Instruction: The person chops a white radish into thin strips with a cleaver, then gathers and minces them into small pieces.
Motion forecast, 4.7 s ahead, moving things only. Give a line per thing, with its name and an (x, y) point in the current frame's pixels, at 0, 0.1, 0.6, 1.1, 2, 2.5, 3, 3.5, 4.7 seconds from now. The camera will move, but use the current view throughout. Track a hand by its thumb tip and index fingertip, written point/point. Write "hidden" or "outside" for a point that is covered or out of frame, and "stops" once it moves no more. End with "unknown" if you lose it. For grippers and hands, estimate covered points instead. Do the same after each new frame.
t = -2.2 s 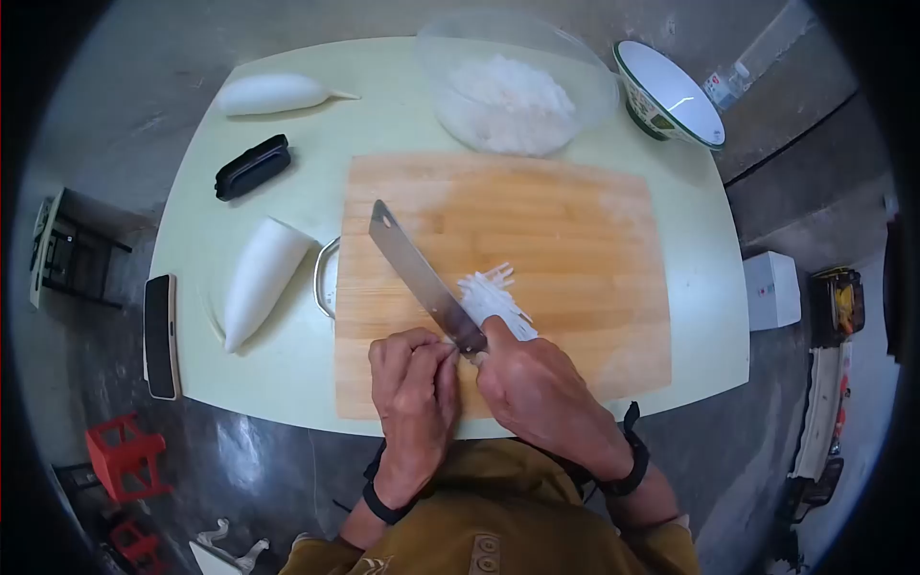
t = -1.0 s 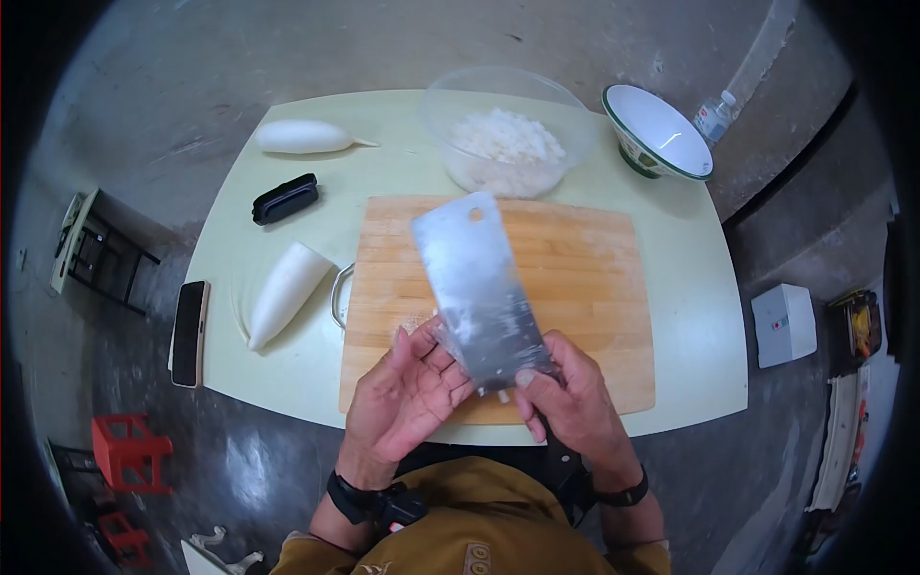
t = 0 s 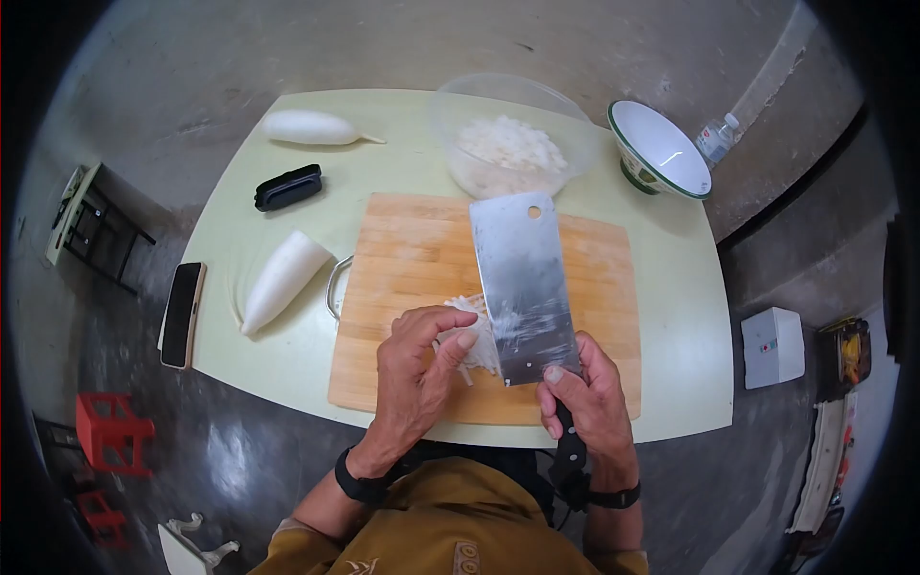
steel cleaver with black handle: (525, 293) (519, 295) (547, 302) (491, 332) (494, 329) (553, 314) (560, 323) (599, 353) (585, 359)
left hand: (469, 332)/(466, 316) (473, 332)/(469, 323) (449, 345)/(463, 319) (443, 349)/(460, 325) (392, 313)/(467, 309) (464, 349)/(473, 307) (440, 343)/(457, 312) (379, 155)/(383, 159) (444, 297)/(445, 300)
right hand: (547, 367)/(544, 363) (541, 366)/(538, 362) (563, 369)/(563, 367) (551, 394)/(549, 374) (537, 403)/(532, 391) (573, 390)/(573, 383) (581, 395)/(583, 391) (608, 426)/(606, 419) (600, 431)/(604, 422)

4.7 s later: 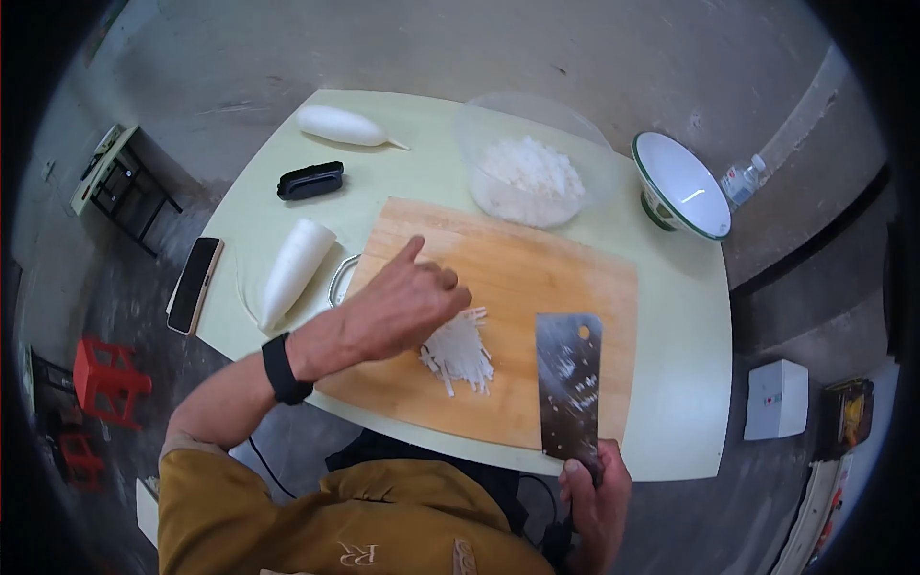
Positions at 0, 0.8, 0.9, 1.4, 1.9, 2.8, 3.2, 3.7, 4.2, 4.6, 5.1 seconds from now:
steel cleaver with black handle: (569, 388) (542, 369) (545, 371) (549, 374) (548, 372) (510, 328) (528, 343) (519, 337) (507, 328) stops
left hand: (438, 306)/(438, 309) (436, 386)/(481, 309) (438, 387)/(485, 316) (452, 369)/(476, 331) (464, 370)/(466, 325) (466, 368)/(465, 334) (467, 371)/(472, 341) (458, 361)/(466, 341) (453, 360)/(459, 344) stops
right hand: (572, 462)/(578, 454) (557, 437)/(564, 422) (560, 439)/(568, 424) (561, 446)/(569, 430) (560, 442)/(570, 409) (526, 407)/(536, 369) (539, 423)/(551, 388) (535, 416)/(544, 377) (524, 407)/(536, 364) stops

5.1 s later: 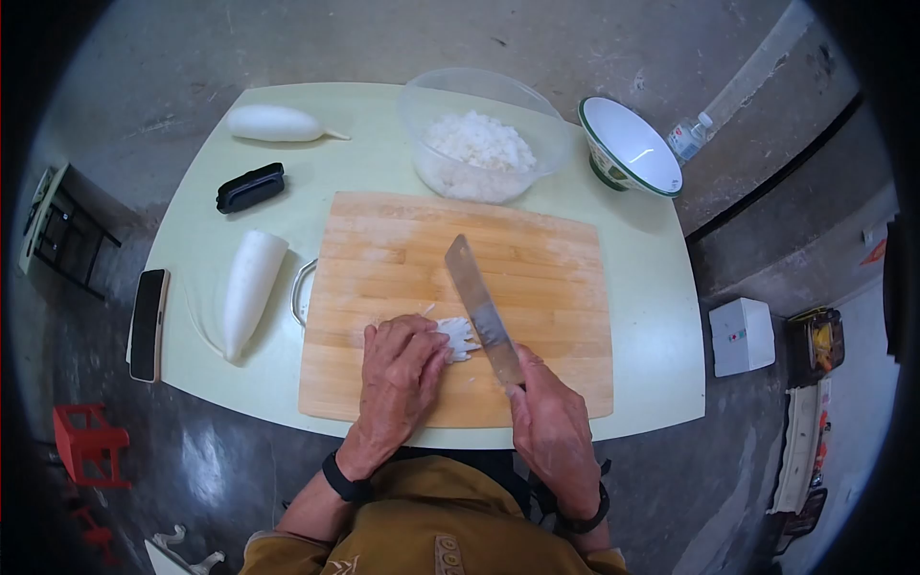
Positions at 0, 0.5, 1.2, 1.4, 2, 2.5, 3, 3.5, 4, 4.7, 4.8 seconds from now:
steel cleaver with black handle: (483, 313) (514, 300) (494, 315) (485, 313) (491, 304) (473, 324) (468, 321) (469, 306) (465, 316) stops
right hand: (515, 388)/(520, 344) (538, 379)/(546, 335) (531, 406)/(544, 352) (524, 408)/(534, 350) (524, 407)/(534, 348) (517, 424)/(522, 371) (515, 429)/(518, 384) (506, 404)/(513, 384) (510, 414)/(513, 391) (511, 420)/(522, 404) (512, 426)/(519, 406)

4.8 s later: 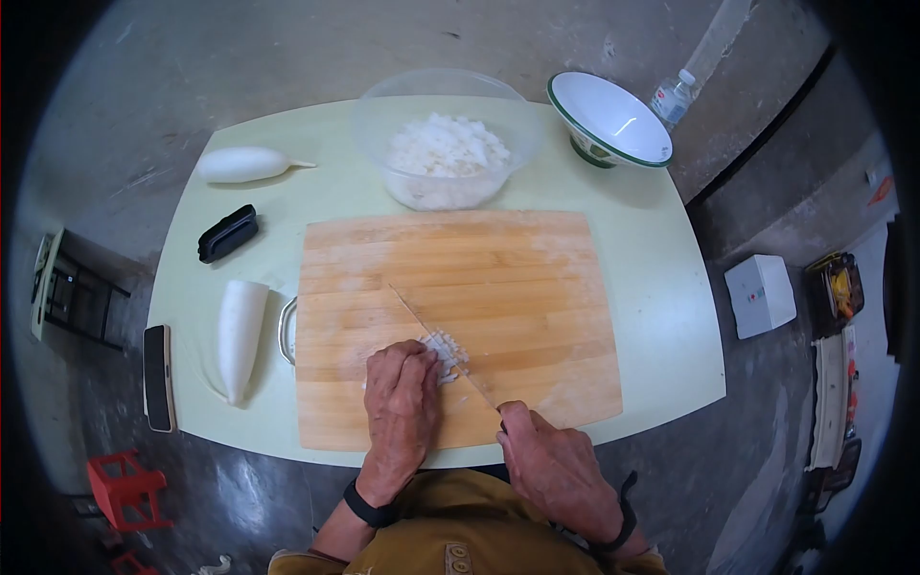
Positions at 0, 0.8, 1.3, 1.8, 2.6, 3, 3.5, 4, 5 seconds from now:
steel cleaver with black handle: (443, 345) (441, 345) (442, 330) (439, 347) (443, 351) (433, 326) (429, 345) (433, 329) (436, 342)
right hand: (505, 445)/(510, 425) (501, 440)/(508, 420) (492, 417)/(503, 403) (501, 437)/(505, 421) (505, 437)/(512, 419) (483, 411)/(495, 394) (497, 443)/(501, 424) (487, 420)/(500, 403) (493, 434)/(505, 417)

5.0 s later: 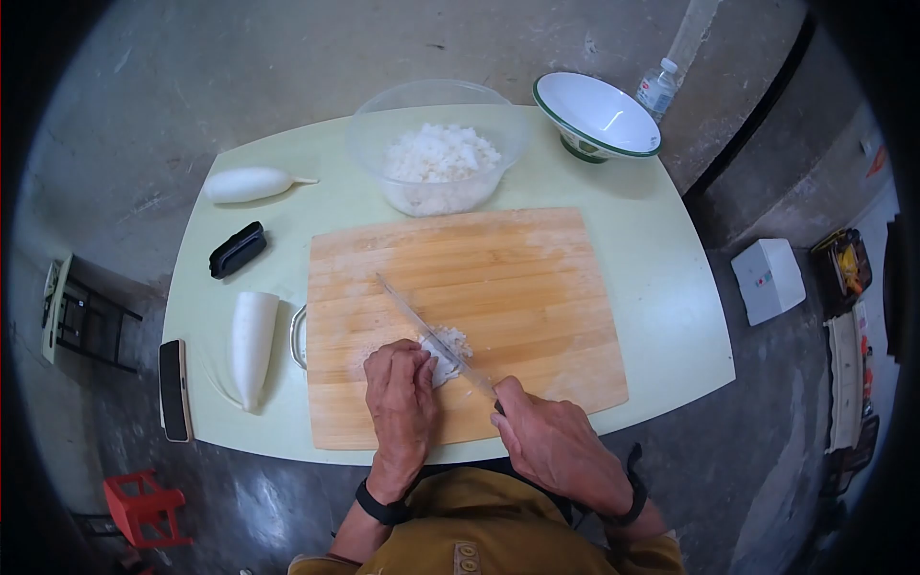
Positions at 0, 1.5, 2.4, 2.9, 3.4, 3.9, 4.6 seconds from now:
steel cleaver with black handle: (437, 336) (449, 340) (439, 338) (422, 343) (433, 349) (418, 341) (430, 354)
left hand: (426, 363)/(422, 356) (443, 383)/(428, 361) (434, 377)/(425, 362) stops
right hand: (497, 423)/(508, 406) (505, 425)/(515, 408) (497, 423)/(506, 408) (485, 426)/(492, 410) (497, 428)/(507, 417) (484, 419)/(488, 404) (500, 438)/(501, 420)

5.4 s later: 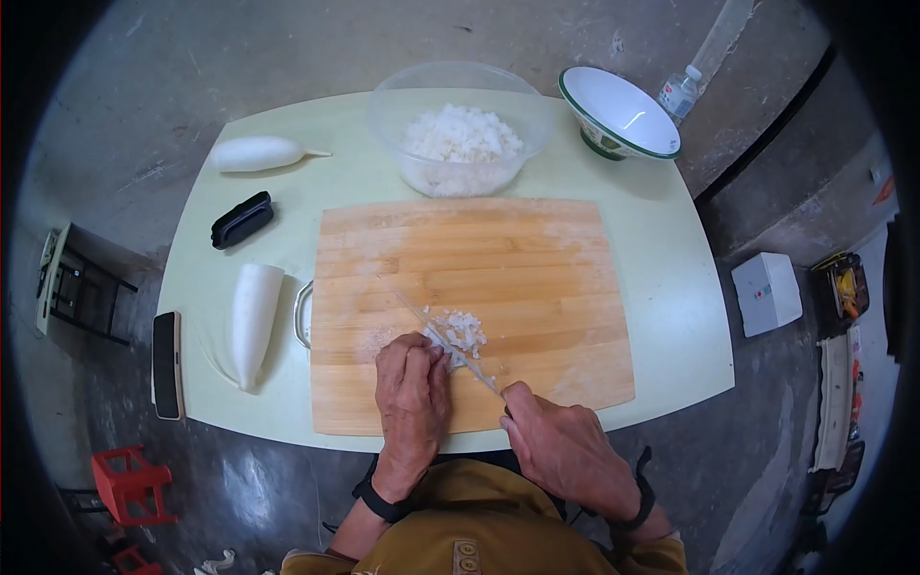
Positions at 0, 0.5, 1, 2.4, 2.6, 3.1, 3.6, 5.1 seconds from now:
steel cleaver with black handle: (446, 341) (428, 329) (445, 322) (433, 315) (447, 315) (436, 331) (441, 325) (424, 326)
right hand: (509, 423)/(517, 411) (499, 416)/(497, 394) (505, 404)/(517, 390) (493, 393)/(502, 378) (506, 402)/(517, 384) (502, 420)/(510, 403) (502, 409)/(515, 397) (488, 414)/(492, 394)

